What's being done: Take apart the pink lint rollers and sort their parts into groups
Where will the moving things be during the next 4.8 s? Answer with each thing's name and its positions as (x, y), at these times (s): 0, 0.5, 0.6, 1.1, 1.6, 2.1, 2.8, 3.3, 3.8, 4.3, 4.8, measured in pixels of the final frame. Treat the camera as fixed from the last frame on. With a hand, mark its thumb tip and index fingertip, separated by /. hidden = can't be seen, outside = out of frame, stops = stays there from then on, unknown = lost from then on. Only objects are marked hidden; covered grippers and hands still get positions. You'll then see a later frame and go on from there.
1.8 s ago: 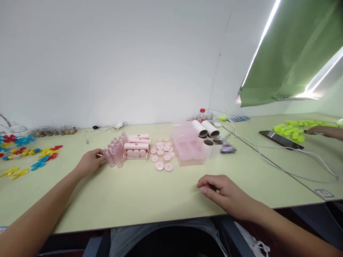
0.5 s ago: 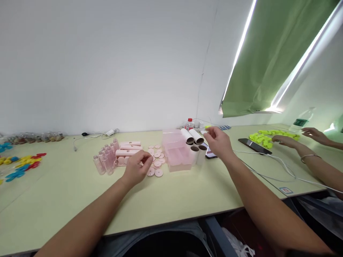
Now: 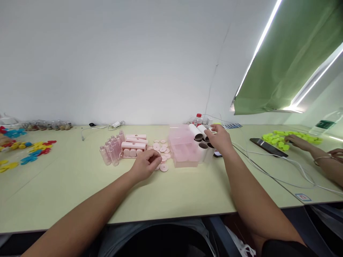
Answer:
white lint paper roll: (205, 132) (205, 132) (206, 132) (163, 138) (144, 144) (146, 144) (154, 154) (155, 154) (155, 152) (150, 147) (148, 151)
pink round end cap: (156, 166) (156, 166) (156, 166) (156, 166) (156, 168) (158, 155) (163, 151) (163, 151) (162, 147) (154, 140) hidden
left hand: (178, 158)/(176, 162) (177, 158)/(175, 161) (176, 156)/(174, 160) (165, 142)/(169, 140) (168, 145)/(163, 139) (170, 147)/(166, 138) (179, 160)/(178, 148) (179, 159)/(178, 148) (179, 157)/(176, 146) (172, 150)/(167, 137) (156, 136)/(149, 146)
right hand: (222, 131)/(226, 127) (221, 137)/(225, 126) (224, 135)/(228, 124) (191, 148)/(190, 135) (172, 169)/(174, 166) (176, 158)/(175, 154) (180, 154)/(179, 150) (180, 155)/(179, 150) (182, 156)/(183, 143) (181, 161)/(180, 146) (179, 172)/(177, 170)

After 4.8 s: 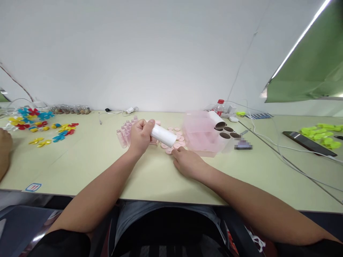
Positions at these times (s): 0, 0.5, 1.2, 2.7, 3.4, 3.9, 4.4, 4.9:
white lint paper roll: (163, 135) (160, 128) (162, 129) (165, 131) (164, 128) (178, 134) (180, 142) (178, 142)
pink round end cap: (176, 153) (174, 153) (181, 137) (178, 130) (177, 125) (187, 122) (187, 126) hidden
left hand: (171, 121)/(163, 130) (164, 119)/(165, 127) (167, 119)/(169, 128) (174, 123)/(180, 129) (173, 122)/(178, 129) (188, 133)/(185, 148) (170, 132)/(173, 132) (163, 134)/(168, 133)
right hand: (192, 159)/(190, 157) (191, 158)/(189, 157) (197, 146)/(199, 140) (195, 148)/(196, 130) (194, 149)/(211, 123) (188, 150)/(202, 121) (186, 162)/(197, 128) (185, 161)/(201, 123)

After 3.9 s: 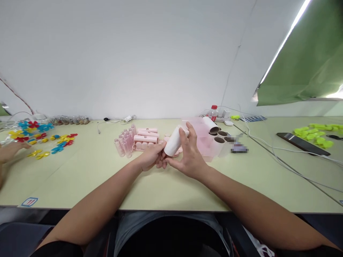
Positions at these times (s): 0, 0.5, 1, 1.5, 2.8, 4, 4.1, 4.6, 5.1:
white lint paper roll: (174, 141) (176, 150) (175, 149) (173, 150) (173, 149) (173, 156) (172, 159) hidden hidden
pink round end cap: (182, 129) (182, 133) hidden hidden (186, 145) (178, 153) (176, 156) hidden hidden
pink roller head frame: (145, 138) (148, 139) (149, 139) (148, 139) hidden (165, 145) (165, 149) stops
left hand: (184, 140)/(182, 155) (167, 139)/(171, 139) (161, 142)/(166, 141) (161, 140)/(167, 138) unknown
right hand: (185, 157)/(195, 128) (183, 169)/(192, 135) (182, 168)/(195, 131) (182, 170)/(192, 133) (200, 138)/(179, 148) (192, 145)/(179, 150) (189, 147)/(178, 153) stops

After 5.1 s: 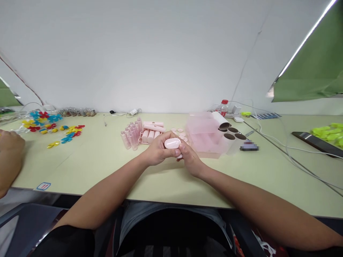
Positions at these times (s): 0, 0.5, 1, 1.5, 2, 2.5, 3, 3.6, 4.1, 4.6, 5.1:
white lint paper roll: hidden hidden hidden hidden hidden hidden hidden (177, 149) (168, 152) stops
pink roller head frame: (172, 144) (172, 146) (173, 147) (174, 149) (174, 150) (175, 150) (174, 148) (171, 154) (166, 159) stops
clear pink roller handle: (126, 140) (126, 140) (126, 140) (126, 140) (126, 140) (126, 140) (126, 140) (126, 140) (126, 140) (126, 140) (133, 139)
left hand: (201, 154)/(193, 146) (200, 155)/(198, 147) (200, 163)/(200, 144) (200, 159)/(200, 148) (201, 159)/(200, 150) (202, 160)/(201, 150) (201, 154)/(199, 143) (187, 134)/(189, 133) (177, 155)/(175, 151) (169, 138)/(170, 140) (148, 135)/(148, 138)
right hand: (195, 143)/(185, 146) (196, 144)/(186, 150) (198, 141)/(185, 148) (199, 141)/(189, 154) (199, 141)/(187, 150) (199, 142)/(185, 150) (198, 140)/(186, 153) (193, 141)/(188, 147) (186, 155)/(187, 149) (186, 162)/(184, 150) (187, 161)/(185, 151)

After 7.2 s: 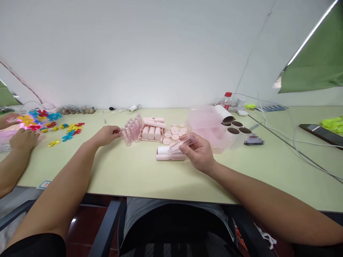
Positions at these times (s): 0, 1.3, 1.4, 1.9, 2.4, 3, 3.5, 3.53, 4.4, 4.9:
white lint paper roll: (169, 150) (169, 150) (169, 150) (169, 150) (169, 150) (174, 151) (171, 147) (169, 143) (164, 134) (167, 136)
pink roller head frame: (171, 157) (171, 157) (171, 157) (171, 157) (171, 157) (174, 157) (173, 155) (173, 150) (167, 141) (170, 143)
clear pink roller handle: (182, 143) (178, 143) (178, 143) (177, 144) (184, 143) (190, 152) (186, 154) (186, 153) (182, 163) (184, 163)
small pink hanging loop: (121, 133) hidden hidden hidden (165, 134) (184, 170) (189, 172) (189, 172) (195, 181) (197, 181)
left hand: (139, 135)/(135, 136) (188, 134)/(180, 140) (188, 135)/(180, 140) (190, 137)/(183, 139) (187, 126)/(178, 133) (188, 162)/(188, 149) (187, 160)/(188, 152) (188, 157)/(187, 149) (187, 140)/(185, 139) (189, 143)/(189, 138)
right hand: (196, 145)/(196, 143) (190, 148)/(190, 139) (190, 148)/(190, 140) (190, 148)/(190, 140) (199, 138)/(189, 136) (197, 148)/(205, 152) (193, 149)/(201, 153) (194, 149)/(201, 154) (186, 152)/(195, 163) (187, 152)/(195, 161)

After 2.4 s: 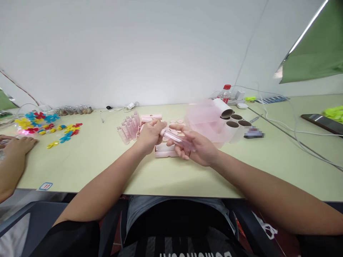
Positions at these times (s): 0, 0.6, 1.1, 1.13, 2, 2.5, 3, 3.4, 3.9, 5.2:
white lint paper roll: (166, 148) (172, 148) (169, 144) (167, 140) (161, 131) (164, 133) (163, 132) (162, 130) (162, 130) (162, 125)
pink roller head frame: (168, 154) (173, 155) (171, 152) (171, 147) (164, 139) (167, 141) (166, 140) (165, 138) (166, 138) (167, 134)
clear pink roller handle: (179, 140) (187, 149) (184, 151) (183, 150) (180, 160) (183, 160) (182, 158) (181, 157) stops
small pink hanging loop: (162, 132) (182, 167) (188, 169) (188, 169) (194, 178) (196, 177) (194, 174) (193, 173) (190, 174) (187, 171)
translucent pink roller cover: (203, 112) (203, 112) (203, 112) (203, 112) (203, 112) (203, 112) (203, 112) (203, 112) (203, 112) (155, 104)
left hand: (184, 123)/(176, 131) (187, 159)/(187, 146) (186, 157)/(186, 149) (186, 154)/(186, 146) (184, 137)/(183, 135) (187, 140)/(187, 135) (188, 138)/(185, 134) (187, 138)/(185, 133) (184, 126)/(184, 124) (163, 115)/(156, 111)
right hand: (196, 134)/(187, 133) (195, 144)/(203, 148) (191, 146)/(199, 150) (191, 146)/(199, 151) (184, 150)/(193, 159) (185, 149)/(194, 157) (185, 146)/(193, 155) (184, 146)/(192, 155) (183, 145)/(191, 153) (183, 143)/(189, 152)

